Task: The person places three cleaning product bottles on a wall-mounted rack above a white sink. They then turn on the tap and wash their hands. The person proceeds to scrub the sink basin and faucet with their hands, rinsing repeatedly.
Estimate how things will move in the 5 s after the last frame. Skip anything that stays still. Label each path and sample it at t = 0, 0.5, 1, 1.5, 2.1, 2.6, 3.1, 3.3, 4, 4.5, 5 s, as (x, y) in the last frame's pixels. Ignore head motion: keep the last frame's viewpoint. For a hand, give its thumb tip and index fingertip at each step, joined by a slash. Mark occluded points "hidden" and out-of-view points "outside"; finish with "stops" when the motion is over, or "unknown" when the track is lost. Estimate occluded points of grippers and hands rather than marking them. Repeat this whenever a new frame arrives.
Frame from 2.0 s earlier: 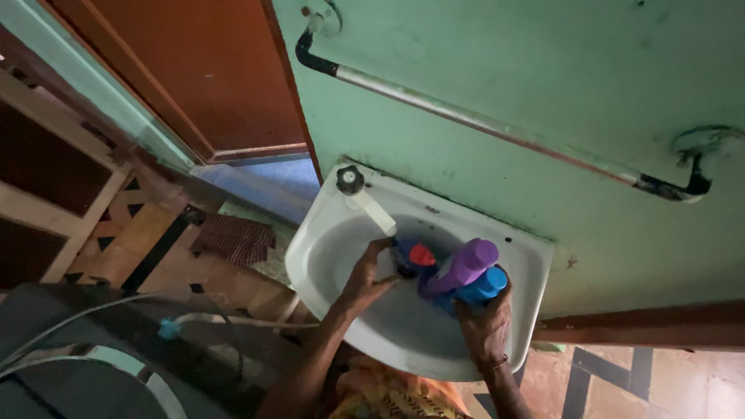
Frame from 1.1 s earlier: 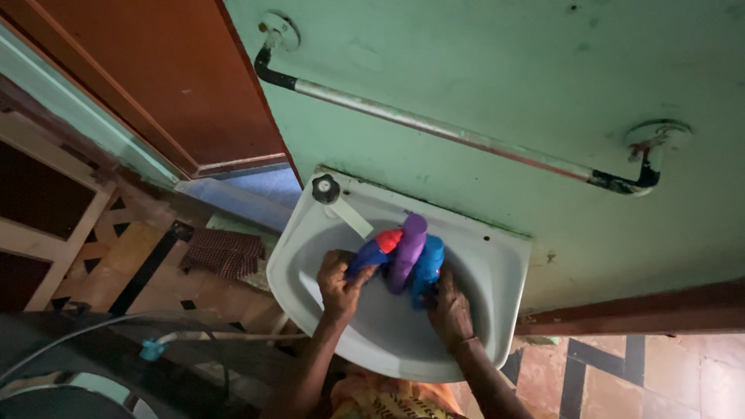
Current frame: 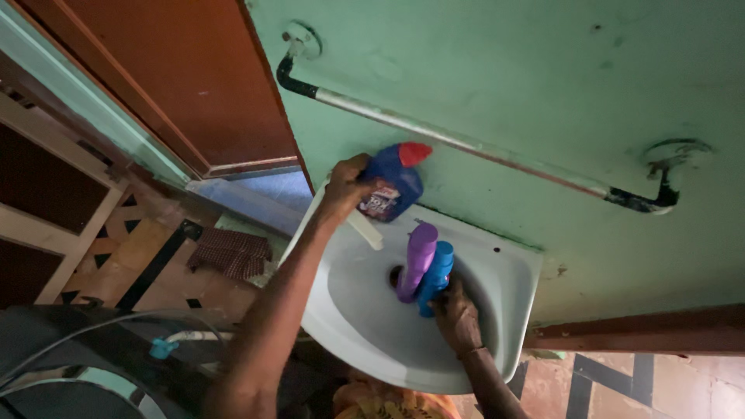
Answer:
dark blue Harpic bottle with red cap: (391, 184) (385, 194) (407, 207) (402, 211) (376, 18) (390, 8) (383, 14) stops
purple bottle: (416, 262) (416, 262) (416, 262) (416, 262) (416, 262) (416, 262) (416, 262) (416, 262) (423, 259) (421, 257) (379, 212)
left hand: (384, 185)/(379, 174) (376, 182)/(374, 164) (399, 207)/(392, 191) (384, 219)/(370, 206) outside (394, 40)/(340, 5) (392, 200)/(334, 188) (417, 273)/(387, 251) (420, 288)/(406, 256) (415, 294)/(410, 274) (407, 259)/(391, 240)

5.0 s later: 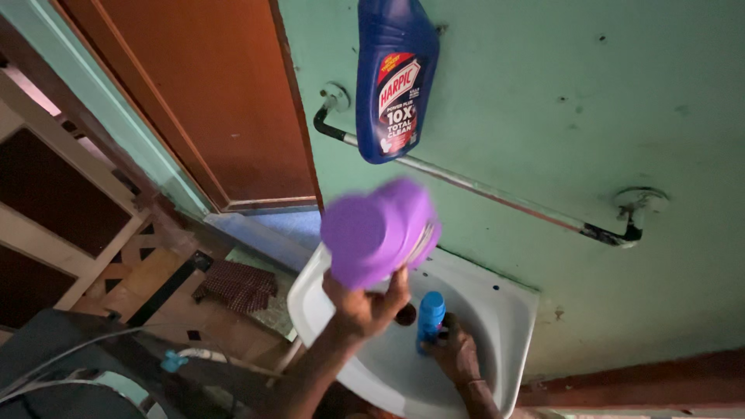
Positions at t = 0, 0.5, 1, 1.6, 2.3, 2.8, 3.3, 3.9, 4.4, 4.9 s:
purple bottle: (382, 233) (480, 63) (464, 79) (456, 104) stops
light blue bottle: (431, 322) (432, 320) (432, 322) (435, 319) (440, 299) (519, 112) (549, 89) (534, 77) (520, 119) (520, 119)
left hand: (402, 273)/(390, 257) (472, 127)/(443, 78) (464, 153)/(409, 109) (440, 340)/(420, 307) (454, 313)/(433, 284) (540, 165)/(497, 120) (555, 149)/(519, 99) (529, 148)/(521, 96) (426, 253)/(425, 232) (359, 230)/(361, 216)
right hand: (424, 344)/(441, 315) (426, 341)/(440, 318) (424, 343)/(442, 317) (428, 334)/(447, 309) (438, 338)/(472, 307) (437, 329)/(463, 303) (438, 328)/(461, 304) (439, 327)/(460, 304) (445, 318)/(444, 314) (422, 289)/(403, 287)

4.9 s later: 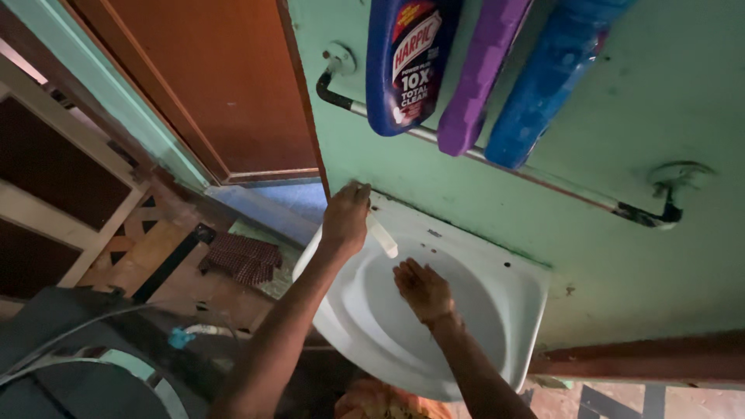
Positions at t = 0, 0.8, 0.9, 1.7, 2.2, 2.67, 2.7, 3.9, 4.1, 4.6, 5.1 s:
left hand: (366, 206)/(369, 190) (380, 206)/(370, 197) (373, 197)/(369, 196) (374, 216)/(356, 195) (381, 238)/(389, 235) (389, 236)/(388, 236) (391, 239)/(390, 241) (390, 249)/(396, 243) (384, 260)/(390, 257) (368, 312)/(364, 272) (411, 338)/(399, 291)
right hand: (428, 266)/(409, 263) (409, 248)/(400, 247) (408, 247)/(397, 246) (403, 257)/(393, 253) (396, 229)/(389, 229) (414, 208)/(404, 206) (418, 211)/(408, 208) (403, 218)/(391, 207) (426, 222)/(413, 213) (383, 294)/(375, 295) (458, 296)/(454, 296)

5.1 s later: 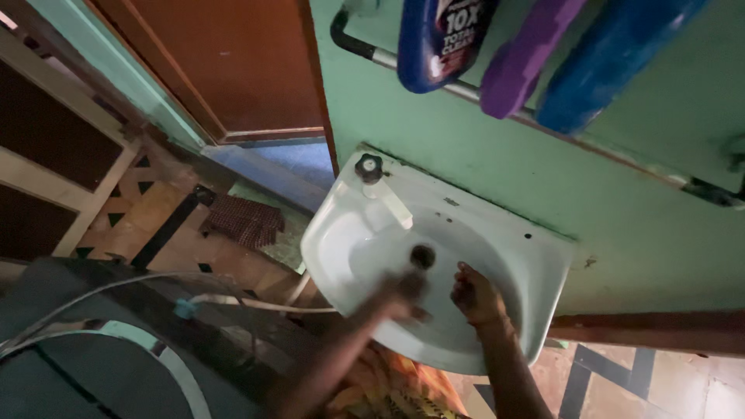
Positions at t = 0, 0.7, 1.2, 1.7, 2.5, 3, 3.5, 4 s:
left hand: (418, 311)/(405, 263) (382, 280)/(371, 241) (413, 306)/(411, 269) (450, 348)/(457, 316) (395, 299)/(394, 264) (452, 332)/(447, 305) (451, 328)/(445, 303) (378, 292)/(366, 260)

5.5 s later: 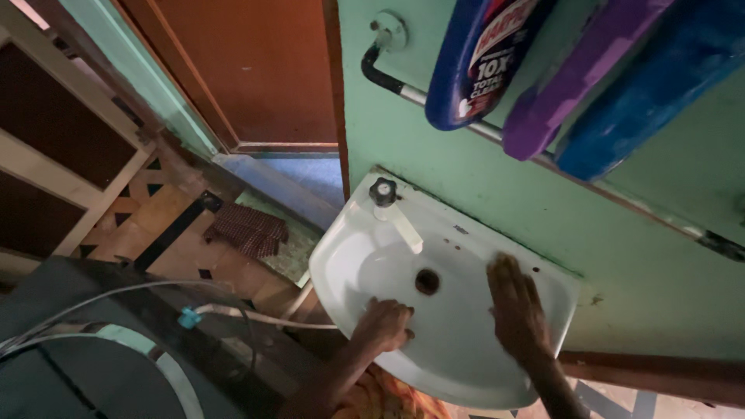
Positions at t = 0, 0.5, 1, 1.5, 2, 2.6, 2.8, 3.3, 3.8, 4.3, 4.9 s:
left hand: (411, 336)/(404, 321) (408, 334)/(404, 318) (411, 335)/(403, 322) (408, 321)/(402, 293) (347, 248)/(381, 219) (346, 251)/(369, 218) stops
right hand: (494, 306)/(491, 264) (442, 250)/(415, 222) (494, 378)/(483, 347) (500, 333)/(516, 282) (489, 316)/(515, 272) (421, 241)/(412, 237) (407, 238)/(404, 239) (394, 259)/(384, 255) (418, 249)/(414, 246) (432, 242)/(427, 238) (429, 250)/(422, 245)

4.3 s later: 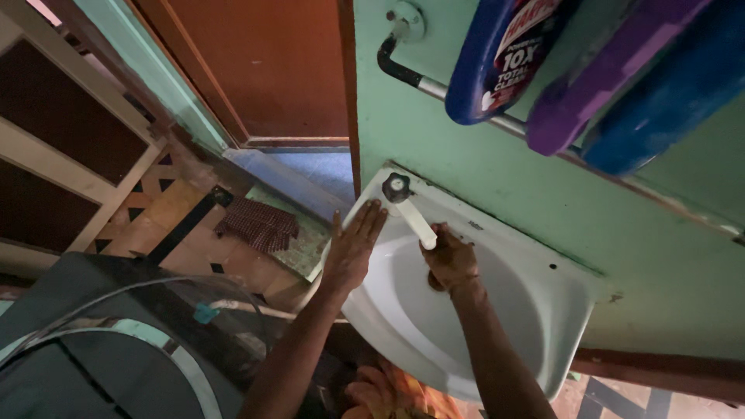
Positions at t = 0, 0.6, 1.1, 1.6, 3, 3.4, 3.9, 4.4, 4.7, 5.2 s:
left hand: (362, 245)/(381, 209) (359, 246)/(379, 212) (362, 245)/(382, 210) (363, 242)/(382, 208) (367, 245)/(380, 210) (365, 242)/(382, 210) (364, 243)/(382, 209) (372, 241)/(379, 213) (402, 237)/(401, 216) (413, 237)/(420, 236)
right hand: (446, 236)/(441, 232) (442, 244)/(435, 239) (443, 234)/(434, 228) (443, 233)/(437, 226) (433, 260)/(438, 254) (447, 237)/(441, 231) (445, 234)/(438, 229) (443, 236)/(433, 230) (445, 264)/(436, 256) (457, 247)/(445, 239)

